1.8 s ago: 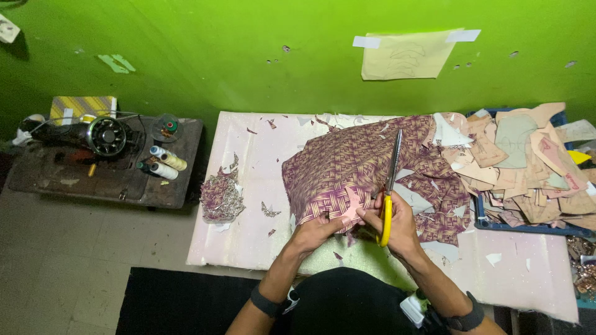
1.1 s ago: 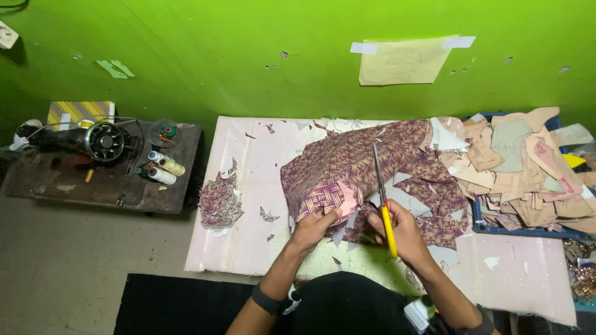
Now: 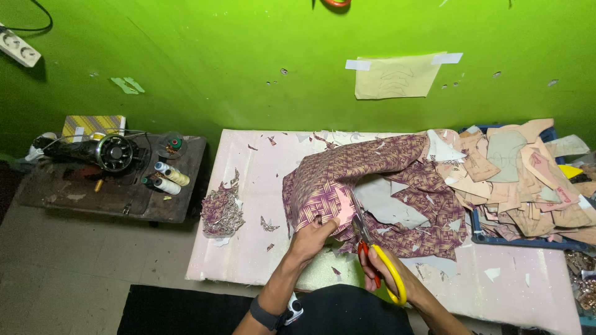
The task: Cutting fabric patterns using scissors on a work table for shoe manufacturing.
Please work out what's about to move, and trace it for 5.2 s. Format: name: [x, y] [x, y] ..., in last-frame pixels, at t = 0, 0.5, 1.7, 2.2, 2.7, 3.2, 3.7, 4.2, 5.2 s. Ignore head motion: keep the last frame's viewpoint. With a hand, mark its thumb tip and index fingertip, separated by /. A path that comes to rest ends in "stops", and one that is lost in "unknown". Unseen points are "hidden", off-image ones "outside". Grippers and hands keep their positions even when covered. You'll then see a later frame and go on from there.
scissors with yellow and red handles: [367, 243] [370, 244] [376, 248] [377, 250] [384, 257] [378, 257] [394, 255] [394, 246] [383, 232]
large purple patterned fabric: [368, 166] [366, 165] [361, 175] [357, 179] [361, 185] [356, 186] [354, 191] [348, 192] [340, 190]
pink pattern template with fabric piece: [345, 205] [347, 205] [349, 224] [348, 232] [348, 239] [347, 245] [341, 253] [332, 255] [327, 252]
left hand: [337, 219]/[344, 216] [340, 219]/[346, 212] [336, 235]/[334, 235] [335, 241]/[330, 252] [330, 246]/[313, 242] [332, 253]/[336, 258] [322, 254]/[319, 252] [312, 255]/[310, 251] [309, 255]/[329, 249]
right hand: [372, 245]/[364, 266] [377, 249]/[374, 272] [382, 253]/[388, 279] [387, 253]/[389, 276] [388, 263]/[399, 282] [395, 263]/[394, 285] [408, 268]/[411, 267] [410, 260]/[397, 243] [402, 254]/[404, 237]

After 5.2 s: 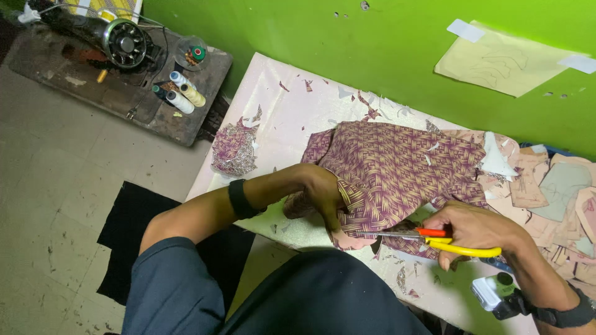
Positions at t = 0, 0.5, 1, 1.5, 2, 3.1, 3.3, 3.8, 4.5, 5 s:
scissors with yellow and red handles: [421, 237] [414, 235] [415, 236] [414, 233] [412, 229] [410, 231] [409, 231] [404, 229] [397, 226] [428, 272]
large purple patterned fabric: [391, 179] [392, 179] [394, 178] [394, 179] [396, 177] [401, 176] [402, 174] [408, 169] [424, 165] [402, 179]
pink pattern template with fabric piece: [354, 242] [358, 241] [362, 241] [367, 239] [373, 237] [381, 235] [385, 231] [387, 227] [394, 226] [318, 243]
left hand: [336, 241]/[355, 237] [339, 242]/[362, 235] [342, 239]/[360, 232] [347, 234]/[349, 225] [352, 233]/[357, 226] [361, 234]/[361, 226] [363, 231]/[355, 222] [368, 230]/[378, 214] [382, 233]/[404, 211] [307, 249]/[324, 231]
right hand: [441, 273]/[440, 249] [430, 271]/[424, 235] [446, 269]/[412, 228] [448, 264]/[432, 242] [444, 258]/[420, 232] [431, 274]/[430, 234] [426, 276]/[422, 239] [435, 262]/[418, 238] [403, 253]/[399, 242] [441, 306]/[423, 291]

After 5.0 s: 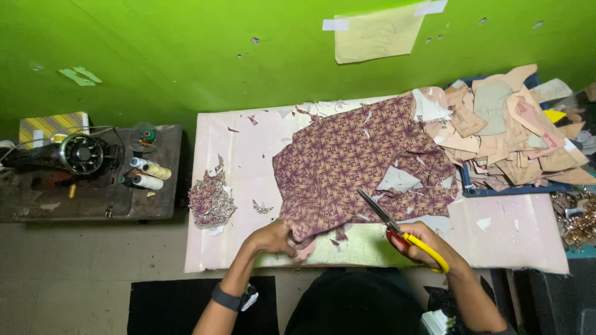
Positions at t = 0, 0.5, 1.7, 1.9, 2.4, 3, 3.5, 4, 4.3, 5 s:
scissors with yellow and red handles: [397, 232] [422, 204] [556, 145] [547, 143] [534, 137] [536, 144] [543, 146] [516, 181] [511, 203] [506, 196]
large purple patterned fabric: [359, 167] [369, 181] stops
pink pattern template with fabric piece: [304, 250] [328, 215] [515, 165] [509, 163] [497, 159] [495, 163] [498, 166] [461, 160] [472, 159] [487, 159]
left hand: [295, 259]/[306, 237] [324, 226]/[325, 191] [528, 170]/[508, 150] [519, 165]/[505, 155] [501, 159]/[488, 149] [511, 171]/[494, 158] [516, 175]/[494, 163] [473, 162]/[451, 157] [483, 162]/[458, 156] [502, 163]/[476, 157]
right hand: [412, 254]/[405, 252] [402, 226]/[414, 226] [520, 162]/[538, 155] [513, 162]/[530, 155] [499, 158]/[515, 151] [501, 165]/[518, 156] [507, 167]/[526, 158] [519, 191]/[501, 193] [529, 219]/[497, 216] [528, 211]/[486, 208]

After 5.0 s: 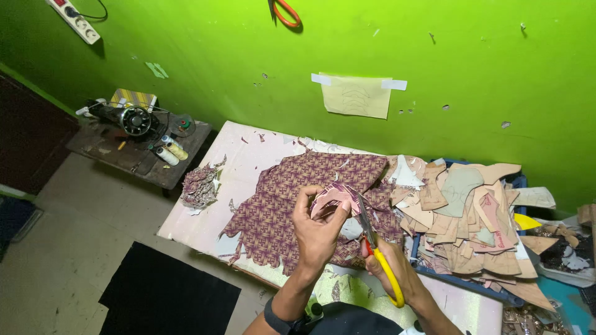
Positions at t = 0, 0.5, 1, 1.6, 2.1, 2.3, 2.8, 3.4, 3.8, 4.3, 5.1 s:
scissors with yellow and red handles: [373, 246] [374, 246] [374, 247] [375, 248] [381, 250] [381, 248] [379, 246] [394, 234] [417, 222] [408, 234] [384, 250]
pink pattern template with fabric piece: [336, 196] [337, 197] [335, 197] [334, 197] [333, 195] [333, 196] [342, 202] [344, 206] [360, 224] [352, 212] [351, 210]
left hand: [346, 203]/[329, 192] [344, 204]/[329, 193] [343, 204]/[328, 191] [342, 203]/[327, 190] [342, 204]/[328, 190] [343, 205]/[329, 191] [352, 210]/[337, 196] [354, 216]/[342, 201] [366, 236]/[359, 217] [358, 223]/[348, 208] [358, 221]/[349, 207]
right hand: [370, 258]/[366, 256] [369, 262]/[368, 258] [371, 262]/[370, 259] [373, 262]/[371, 262] [372, 265]/[383, 264] [371, 266]/[383, 260] [375, 265]/[378, 259] [377, 247]/[380, 248] [379, 235]/[390, 232] [384, 243]/[392, 243] [381, 267]/[380, 267]

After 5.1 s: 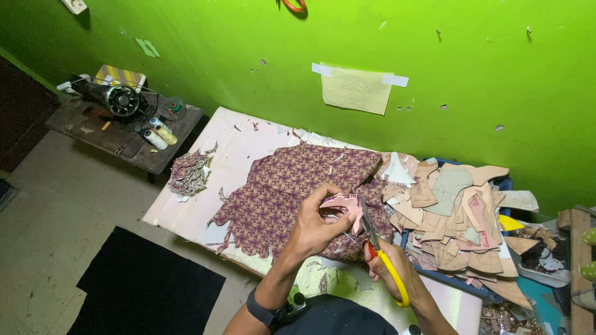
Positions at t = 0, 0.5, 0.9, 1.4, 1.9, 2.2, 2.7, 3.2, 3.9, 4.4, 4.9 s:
scissors with yellow and red handles: [376, 246] [378, 250] [379, 250] [380, 247] [411, 226] [423, 223] [411, 233] [381, 251] stops
pink pattern template with fabric piece: [347, 204] [345, 205] [352, 212] [353, 210] [364, 228] [371, 221] [356, 208] [353, 208] [352, 213] [359, 220] [360, 221]
left hand: [354, 215]/[345, 201] [350, 220]/[343, 201] [359, 227]/[353, 208] [360, 223]/[353, 206] [364, 242]/[362, 222] [368, 228]/[365, 218] [354, 212]/[352, 208] [351, 212]/[348, 205] [351, 217]/[348, 210] [357, 224]/[355, 217] [360, 226]/[356, 220]
right hand: [373, 262]/[370, 261] [378, 267]/[380, 268] [377, 271]/[375, 265] [370, 256]/[375, 266] [375, 234]/[387, 232] [384, 226]/[398, 225] [381, 237]/[395, 234] [374, 261]/[374, 263] [375, 266]/[381, 269] [375, 269]/[379, 263] [377, 271]/[372, 255]

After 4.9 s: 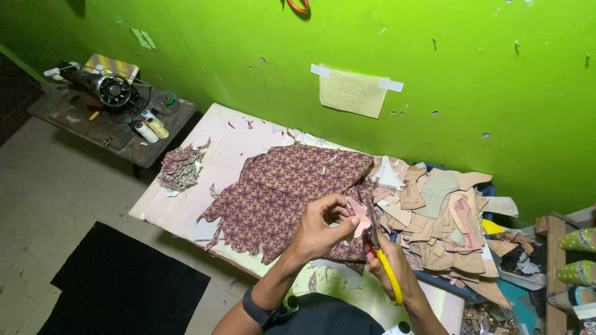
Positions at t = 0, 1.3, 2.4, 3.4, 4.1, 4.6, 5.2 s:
scissors with yellow and red handles: [377, 246] [390, 243] [368, 253] [368, 248] [386, 228] [357, 218] [338, 216]
pink pattern template with fabric piece: [359, 216] [349, 230] [341, 225] [348, 228] [343, 234] [314, 210] [300, 201]
left hand: [358, 220]/[355, 215] [350, 224]/[349, 216] [341, 219]/[338, 208] [349, 223]/[344, 211] [327, 220]/[327, 209] [299, 202]/[294, 188] [288, 188]/[287, 172]
right hand: [374, 264]/[366, 250] [367, 244]/[378, 242] [359, 258]/[364, 267] [357, 257]/[363, 269] [351, 234]/[364, 232] [328, 215]/[341, 215] [312, 212]/[323, 215]

